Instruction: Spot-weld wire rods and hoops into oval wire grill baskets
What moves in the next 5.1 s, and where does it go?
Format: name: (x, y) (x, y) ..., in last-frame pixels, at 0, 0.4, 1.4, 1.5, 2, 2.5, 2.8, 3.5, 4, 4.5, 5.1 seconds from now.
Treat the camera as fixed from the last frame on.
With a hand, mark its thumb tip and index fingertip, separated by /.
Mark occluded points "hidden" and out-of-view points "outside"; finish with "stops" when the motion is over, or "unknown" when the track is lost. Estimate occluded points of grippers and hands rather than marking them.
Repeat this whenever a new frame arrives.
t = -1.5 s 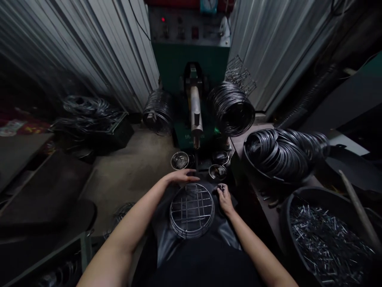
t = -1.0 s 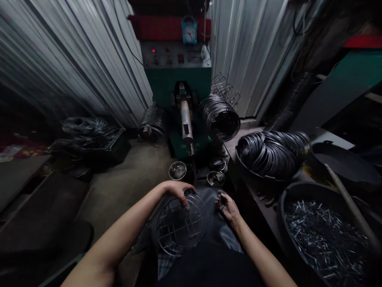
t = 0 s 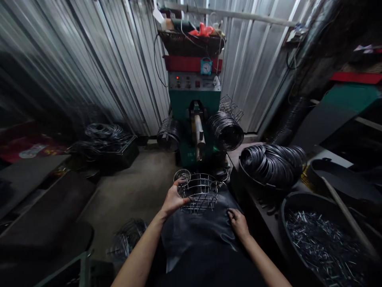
round wire grill basket: (199, 192) (201, 180) (197, 196) (197, 197) (199, 200) (199, 202) (199, 203) (199, 204) (202, 200) (203, 188) (202, 189)
handful of short metal rods: (231, 215) (220, 184) (217, 193) (216, 194) (217, 198) (213, 202) (210, 202) (227, 204) (230, 204) (219, 193) (207, 192)
left hand: (192, 198)/(186, 182) (197, 187)/(192, 172) (187, 199)/(181, 188) (188, 200)/(182, 188) (195, 202)/(186, 189) (192, 205)/(184, 191) (191, 206)/(184, 192) (188, 212)/(186, 195) (194, 203)/(189, 188) (195, 199)/(194, 182) (196, 197)/(196, 181)
right hand: (227, 213)/(226, 211) (217, 192)/(214, 183) (212, 195)/(212, 196) (211, 195)/(211, 197) (211, 198)/(211, 200) (208, 202)/(207, 204) (206, 202)/(205, 205) (222, 203)/(221, 204) (224, 201)/(225, 203) (216, 203)/(215, 195) (205, 193)/(200, 193)

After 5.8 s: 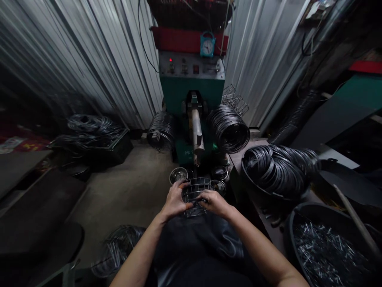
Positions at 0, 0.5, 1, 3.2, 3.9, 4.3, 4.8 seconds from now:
round wire grill basket: (196, 196) (195, 183) (196, 182) (185, 178) (194, 187) (191, 185) (199, 188)
handful of short metal rods: hidden hidden hidden (252, 209) (237, 214) (226, 204) (211, 190)
left hand: (190, 202)/(189, 184) (190, 189)/(190, 172) (192, 184)/(192, 169) (193, 177)/(187, 171) (186, 195)/(183, 179) (182, 196)/(184, 180) (192, 196)/(196, 182)
right hand: (199, 202)/(195, 201) (198, 188)/(194, 187) (200, 183)/(196, 182) (248, 202)/(249, 204) (233, 212)/(230, 209) (227, 194)/(221, 192) (206, 192)/(207, 192)

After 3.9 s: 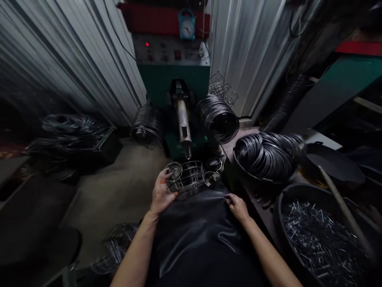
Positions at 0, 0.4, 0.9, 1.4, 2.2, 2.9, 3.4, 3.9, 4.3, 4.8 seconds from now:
round wire grill basket: (186, 179) (182, 178) (191, 179) (192, 183) (189, 175) (186, 168) (186, 164) (184, 162) (183, 168) (189, 177)
handful of short metal rods: (229, 200) (218, 192) (203, 180) hidden hidden hidden hidden (231, 186) (222, 196) (199, 174)
left hand: (178, 188)/(173, 172) (174, 189)/(175, 173) (185, 188)/(188, 174) (183, 191)/(185, 174) (185, 180)/(181, 165) (184, 168)/(180, 156) (183, 162)/(178, 149) (180, 173)/(168, 159) (175, 177)/(167, 164) (185, 186)/(184, 170)
right hand: (226, 198)/(223, 196) (218, 183)/(212, 181) (198, 183)/(199, 183) (198, 187)/(191, 185) (195, 179)/(187, 178) (193, 167)/(186, 164) (194, 158)/(196, 156) (229, 182)/(229, 181) (218, 192)/(217, 192) (198, 183)/(194, 177)

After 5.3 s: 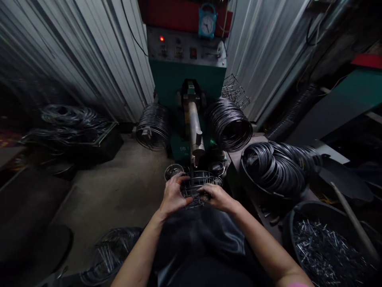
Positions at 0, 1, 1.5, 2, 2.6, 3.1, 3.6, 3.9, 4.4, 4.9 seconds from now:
round wire grill basket: (196, 189) (197, 185) (195, 184) (195, 181) (194, 172) (193, 171) (190, 177) (187, 181) (196, 194) (194, 186)
handful of short metal rods: hidden hidden hidden hidden (213, 189) (219, 201) (233, 220) (219, 203) (205, 196) hidden
left hand: (189, 196)/(189, 179) (190, 192)/(192, 175) (189, 188)/(190, 172) (192, 181)/(191, 165) (191, 173)/(192, 158) (193, 168)/(192, 155) unknown
right hand: (203, 198)/(196, 193) (202, 194)/(193, 190) (202, 191)/(192, 187) (203, 182)/(193, 179) (206, 190)/(208, 188) (215, 193)/(214, 191) (227, 216)/(226, 214) (215, 209)/(211, 202) (203, 199)/(195, 197) (201, 193)/(193, 190)

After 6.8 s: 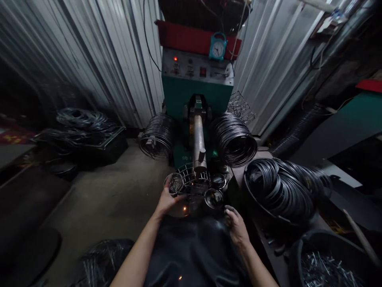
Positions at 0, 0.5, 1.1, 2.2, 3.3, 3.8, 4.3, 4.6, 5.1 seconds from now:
round wire grill basket: (190, 183) (193, 182) (189, 208) (195, 197) (193, 185) (191, 180) (189, 205) (196, 209) (196, 213)
handful of short metal rods: (229, 219) (229, 237) hidden hidden (230, 225) (233, 222) (227, 236) (214, 211) (206, 214)
left hand: (185, 193)/(173, 173) (183, 188)/(176, 172) (185, 219)/(185, 197) (191, 197)/(191, 181) (191, 182)/(187, 166) (184, 189)/(172, 172) (183, 213)/(177, 189) (188, 216)/(188, 196) (193, 221)/(195, 200)
right hand: (225, 211)/(224, 209) (225, 232)/(222, 231) (198, 217)/(194, 208) (198, 197)/(193, 196) (229, 217)/(232, 210) (233, 214)/(233, 211) (222, 232)/(220, 230) (211, 219)/(208, 209) (203, 215)/(199, 214)

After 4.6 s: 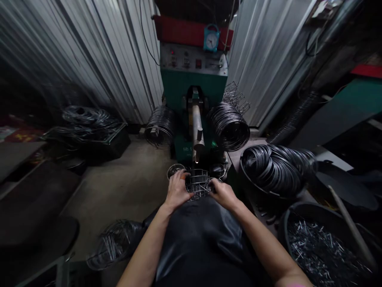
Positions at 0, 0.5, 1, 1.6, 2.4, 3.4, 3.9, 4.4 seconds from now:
round wire grill basket: (198, 185) (197, 188) (199, 190) (197, 180) (195, 176) (195, 167) (196, 167) (198, 166)
handful of short metal rods: (213, 187) (206, 188) hidden hidden hidden (218, 203) (219, 206) hidden
left hand: (191, 192)/(190, 175) (195, 194)/(196, 177) (197, 196)/(197, 179) (191, 185)/(193, 167) (194, 176)/(194, 164) (194, 165)/(194, 154) unknown
right hand: (210, 192)/(207, 185) (203, 189)/(200, 188) (203, 195)/(197, 191) (199, 186)/(194, 185) (198, 175)/(194, 175) (217, 199)/(214, 198) (218, 197)/(216, 197) unknown

